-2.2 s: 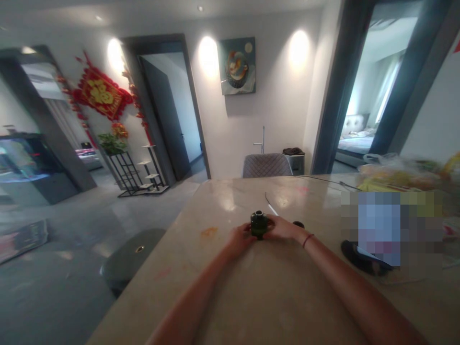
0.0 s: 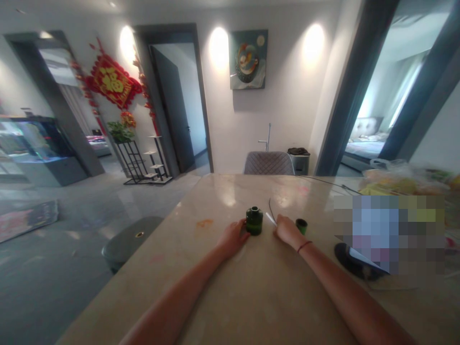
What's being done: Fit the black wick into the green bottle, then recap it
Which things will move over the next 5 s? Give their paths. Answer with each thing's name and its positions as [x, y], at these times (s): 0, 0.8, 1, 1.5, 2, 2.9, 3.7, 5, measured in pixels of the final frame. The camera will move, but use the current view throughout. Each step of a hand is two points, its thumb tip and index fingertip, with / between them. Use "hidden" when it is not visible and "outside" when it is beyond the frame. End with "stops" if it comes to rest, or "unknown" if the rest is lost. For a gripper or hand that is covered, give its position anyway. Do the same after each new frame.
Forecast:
green glass bottle: [254, 221] [254, 221] [254, 221] [255, 221] [254, 226] [254, 235] stops
long black wick: [273, 217] [273, 217] [273, 217] [273, 217] [273, 217] [273, 217] [273, 217] [282, 238]
short white wick: [271, 218] [280, 203] [264, 198] [260, 200] [262, 205] [255, 220] hidden hidden
right hand: [280, 229]/[277, 225] [280, 205]/[278, 207] [269, 190]/[267, 191] [265, 190]/[260, 189] [266, 194]/[261, 192] [254, 219]/[254, 219] [265, 206]/[262, 207] [273, 228]/[276, 232]

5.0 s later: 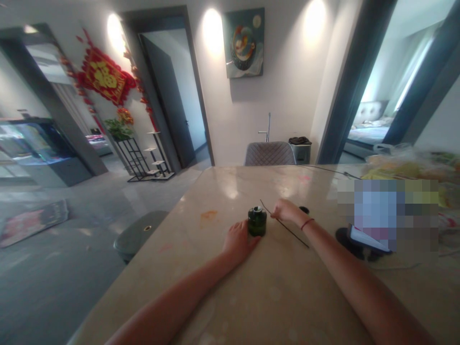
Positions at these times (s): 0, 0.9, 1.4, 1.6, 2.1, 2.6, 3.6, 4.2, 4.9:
green glass bottle: [257, 221] [257, 222] [257, 222] [257, 223] [257, 222] [257, 222] [258, 222] [258, 210] [257, 208]
long black wick: [283, 224] [280, 175] [268, 179] [262, 185] [257, 195] [260, 194] [261, 192] [262, 182] [261, 179]
left hand: [258, 238]/[252, 224] [258, 238]/[251, 224] [258, 238]/[251, 224] [258, 238]/[251, 224] [258, 238]/[252, 224] [258, 238]/[252, 224] [259, 237]/[253, 223] [249, 230]/[250, 221] [256, 219]/[255, 207]
right hand: [274, 217]/[278, 219] [281, 172]/[280, 171] [265, 183]/[264, 183] [259, 190]/[259, 191] [255, 196]/[255, 200] [260, 192]/[258, 199] [257, 232]/[254, 213] [258, 224]/[256, 208] [260, 223]/[255, 206]

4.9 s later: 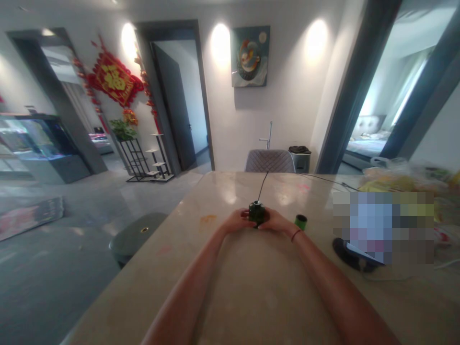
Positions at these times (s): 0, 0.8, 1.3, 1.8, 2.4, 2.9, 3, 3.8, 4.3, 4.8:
green glass bottle: [257, 214] [257, 179] [254, 181] [262, 198] [270, 190] [262, 184] [262, 184] [264, 184] [259, 208] [258, 219]
long black wick: [262, 186] [261, 138] [261, 131] [289, 145] [280, 149] [272, 131] [274, 132] [275, 153] [267, 185] [258, 202]
left hand: [256, 224]/[255, 213] [258, 183]/[254, 174] [246, 182]/[253, 179] [249, 197]/[260, 198] [266, 199]/[266, 187] [252, 189]/[260, 182] [250, 188]/[257, 180] [255, 190]/[256, 180] [253, 210]/[254, 202] [252, 222]/[253, 212]
right hand: [259, 229]/[255, 212] [256, 193]/[263, 178] [266, 184]/[261, 177] [274, 190]/[262, 176] [265, 187]/[274, 169] [271, 190]/[269, 172] [269, 192]/[266, 176] [261, 199]/[264, 182] [257, 220]/[260, 204] [258, 233]/[259, 216]

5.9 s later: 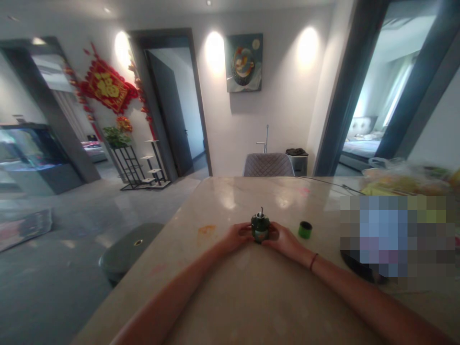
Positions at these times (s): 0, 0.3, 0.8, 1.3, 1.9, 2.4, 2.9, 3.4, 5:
green glass bottle: [260, 228] [258, 216] [260, 214] [260, 213] [253, 198] stops
long black wick: [262, 212] [260, 189] [260, 196] [259, 195] [250, 182] [251, 179] [251, 179] [251, 179] [274, 238]
left hand: [257, 239]/[258, 225] [253, 224]/[253, 210] [257, 222]/[257, 209] [250, 230]/[249, 218] [248, 230]/[248, 221] [246, 230]/[246, 223] [232, 227]/[247, 210] [243, 226]/[233, 236] [240, 224]/[236, 233]
right hand: [263, 243]/[262, 226] [260, 229]/[259, 215] unknown

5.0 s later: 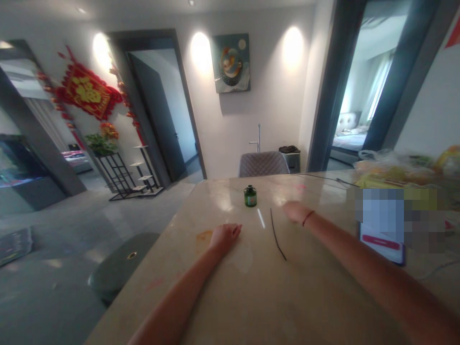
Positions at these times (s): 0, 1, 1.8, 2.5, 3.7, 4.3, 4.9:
green glass bottle: [250, 197] [245, 209] [246, 219] [255, 217] [251, 214] stops
long black wick: [275, 237] [275, 237] [275, 237] [275, 237] [278, 229] [274, 225] [274, 226]
short white wick: [261, 218] [261, 218] [261, 218] [261, 218] [261, 218] [265, 209] [267, 213]
green bottle cap: hidden [245, 193] [245, 204] [254, 202] [251, 199] stops
left hand: [240, 227]/[236, 236] [242, 227]/[239, 225] [252, 228]/[242, 219] [256, 228]/[249, 218] [251, 224]/[246, 218] [251, 224]/[252, 223] [238, 211]/[238, 230]

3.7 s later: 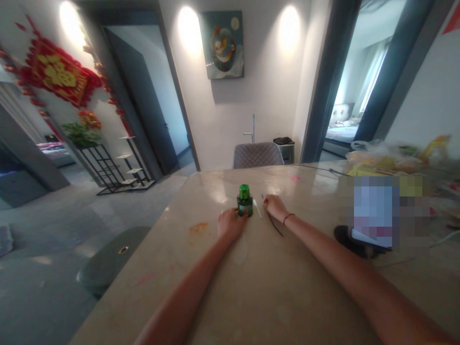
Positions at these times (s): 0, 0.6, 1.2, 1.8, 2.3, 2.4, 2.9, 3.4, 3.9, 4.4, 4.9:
green glass bottle: [245, 205] [244, 202] [244, 202] [246, 200] [249, 194] [249, 194] [249, 194] [249, 194] [246, 202] [252, 215] [247, 220]
long black wick: [272, 219] [268, 216] [267, 217] [262, 205] [263, 204] [263, 204] [263, 204] [263, 204] [263, 204] [263, 204] hidden
short white wick: [257, 208] [259, 200] [261, 204] [258, 197] [259, 195] [259, 195] [259, 195] hidden hidden hidden hidden
green bottle cap: [244, 191] [244, 188] [244, 188] [245, 186] [249, 180] [249, 180] [249, 180] [248, 180] [247, 188] [251, 198] [248, 203]
left hand: [245, 215]/[240, 209] [244, 216]/[246, 214] [231, 202]/[231, 222] [247, 216]/[245, 212] [242, 197]/[243, 212] [232, 195]/[238, 219] [240, 215]/[237, 232] [237, 222]/[240, 216] [235, 220]/[237, 216] [249, 225]/[240, 210] [257, 226]/[244, 209]
right hand: [266, 203]/[263, 205] [260, 204]/[260, 204] [273, 201]/[285, 207] [264, 210]/[259, 210] [267, 192]/[268, 206] [275, 189]/[278, 210] [273, 204]/[279, 226] [249, 189]/[253, 174] [245, 195]/[249, 189] [249, 207]/[251, 197] [243, 211]/[250, 206]

